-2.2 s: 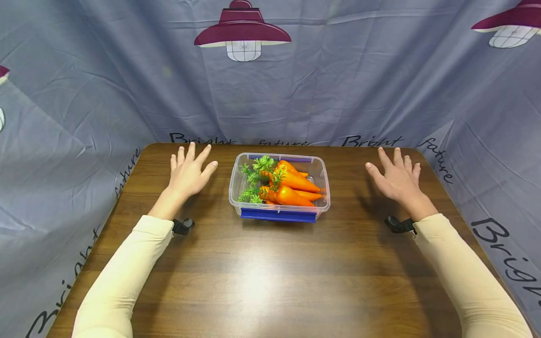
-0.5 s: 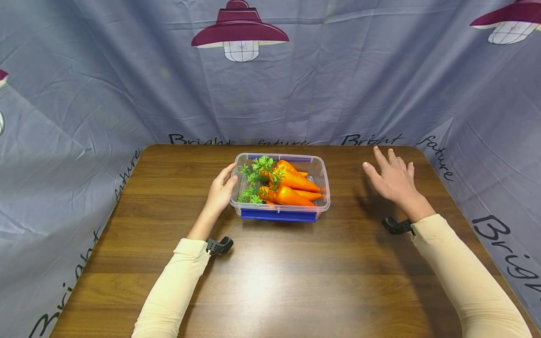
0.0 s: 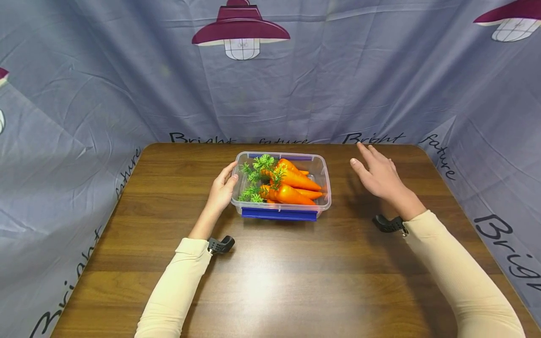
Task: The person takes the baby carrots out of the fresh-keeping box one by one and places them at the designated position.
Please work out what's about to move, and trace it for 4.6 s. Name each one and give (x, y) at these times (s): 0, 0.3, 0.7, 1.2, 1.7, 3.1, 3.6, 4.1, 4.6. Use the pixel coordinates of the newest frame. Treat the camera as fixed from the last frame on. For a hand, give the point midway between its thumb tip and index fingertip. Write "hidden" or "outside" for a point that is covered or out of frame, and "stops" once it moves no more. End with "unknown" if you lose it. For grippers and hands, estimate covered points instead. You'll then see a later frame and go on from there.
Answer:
orange carrot with green leaves: (292, 195) (292, 195) (292, 195) (292, 195) (291, 195) (323, 158) (345, 166) (337, 182) (331, 187)
right hand: (360, 150) (335, 155) (308, 174) (294, 192) (292, 195) (334, 141) (355, 153) (346, 169) (337, 174)

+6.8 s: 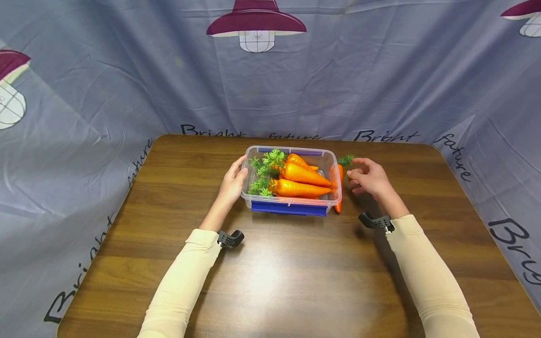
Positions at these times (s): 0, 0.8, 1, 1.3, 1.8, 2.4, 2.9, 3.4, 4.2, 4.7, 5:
orange carrot with green leaves: (304, 175) (304, 175) (304, 175) (304, 175) (300, 175) (303, 173) (312, 163) (338, 156) (357, 180) (350, 184) (347, 185)
right hand: (356, 167) (320, 156) (311, 161) (305, 165) (299, 172) (302, 169) (313, 151) (346, 137) (366, 164) (360, 171) (359, 173)

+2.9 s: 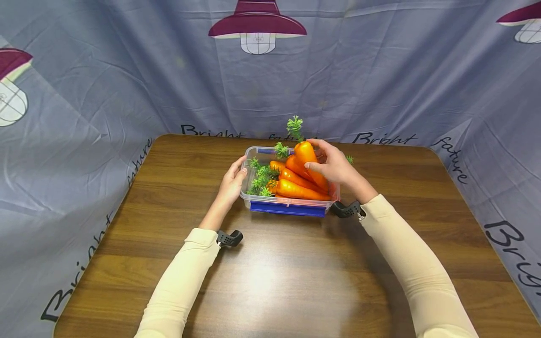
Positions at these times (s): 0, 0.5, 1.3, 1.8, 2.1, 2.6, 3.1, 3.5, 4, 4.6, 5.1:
orange carrot with green leaves: (311, 163) (337, 157) (355, 181) (348, 185) stops
right hand: (312, 152) (344, 138) (365, 166) (359, 173) (357, 174) (358, 176) (361, 175) (359, 177) (368, 167) (335, 157) (303, 177)

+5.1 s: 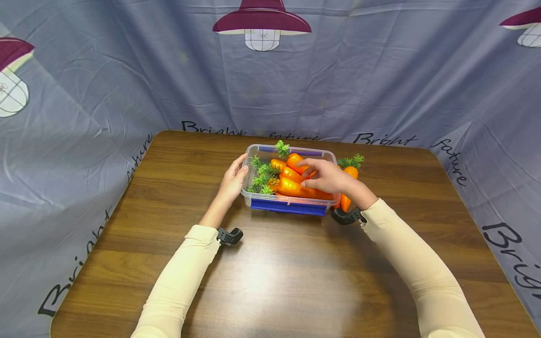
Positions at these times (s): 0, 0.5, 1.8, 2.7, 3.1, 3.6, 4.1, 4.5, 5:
orange carrot with green leaves: (298, 190) (297, 190) (334, 161) (371, 178) (366, 188) (361, 190) stops
right hand: (304, 175) (298, 187) (345, 141) (381, 163) (376, 174) stops

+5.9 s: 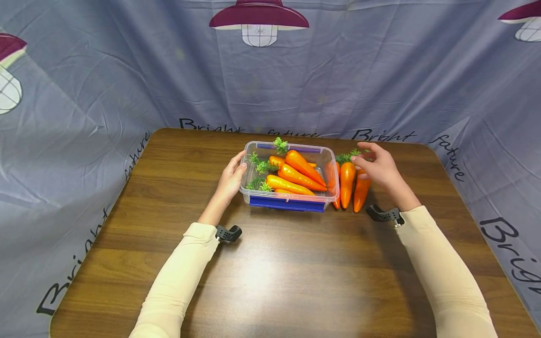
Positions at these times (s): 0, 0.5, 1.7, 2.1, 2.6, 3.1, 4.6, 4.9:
dark orange carrot with green leaves: (303, 166) (303, 166) (301, 165) (303, 168) (308, 161) (315, 158) (386, 186) (384, 189)
right hand: (361, 151) (323, 149) (301, 158) (302, 160) (307, 151) (320, 140) (396, 172) (394, 177)

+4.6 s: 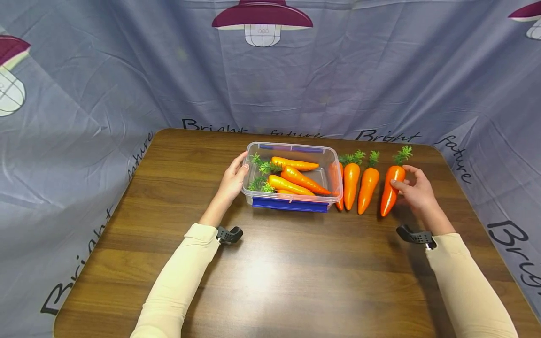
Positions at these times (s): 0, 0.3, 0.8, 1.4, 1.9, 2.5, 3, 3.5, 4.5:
dark orange carrot with green leaves: (391, 189) (388, 192) (383, 193) (380, 189) stops
right hand: (401, 174) (399, 178) (394, 178) (391, 176) (394, 175) (401, 171) (383, 149) (336, 146) (301, 173)

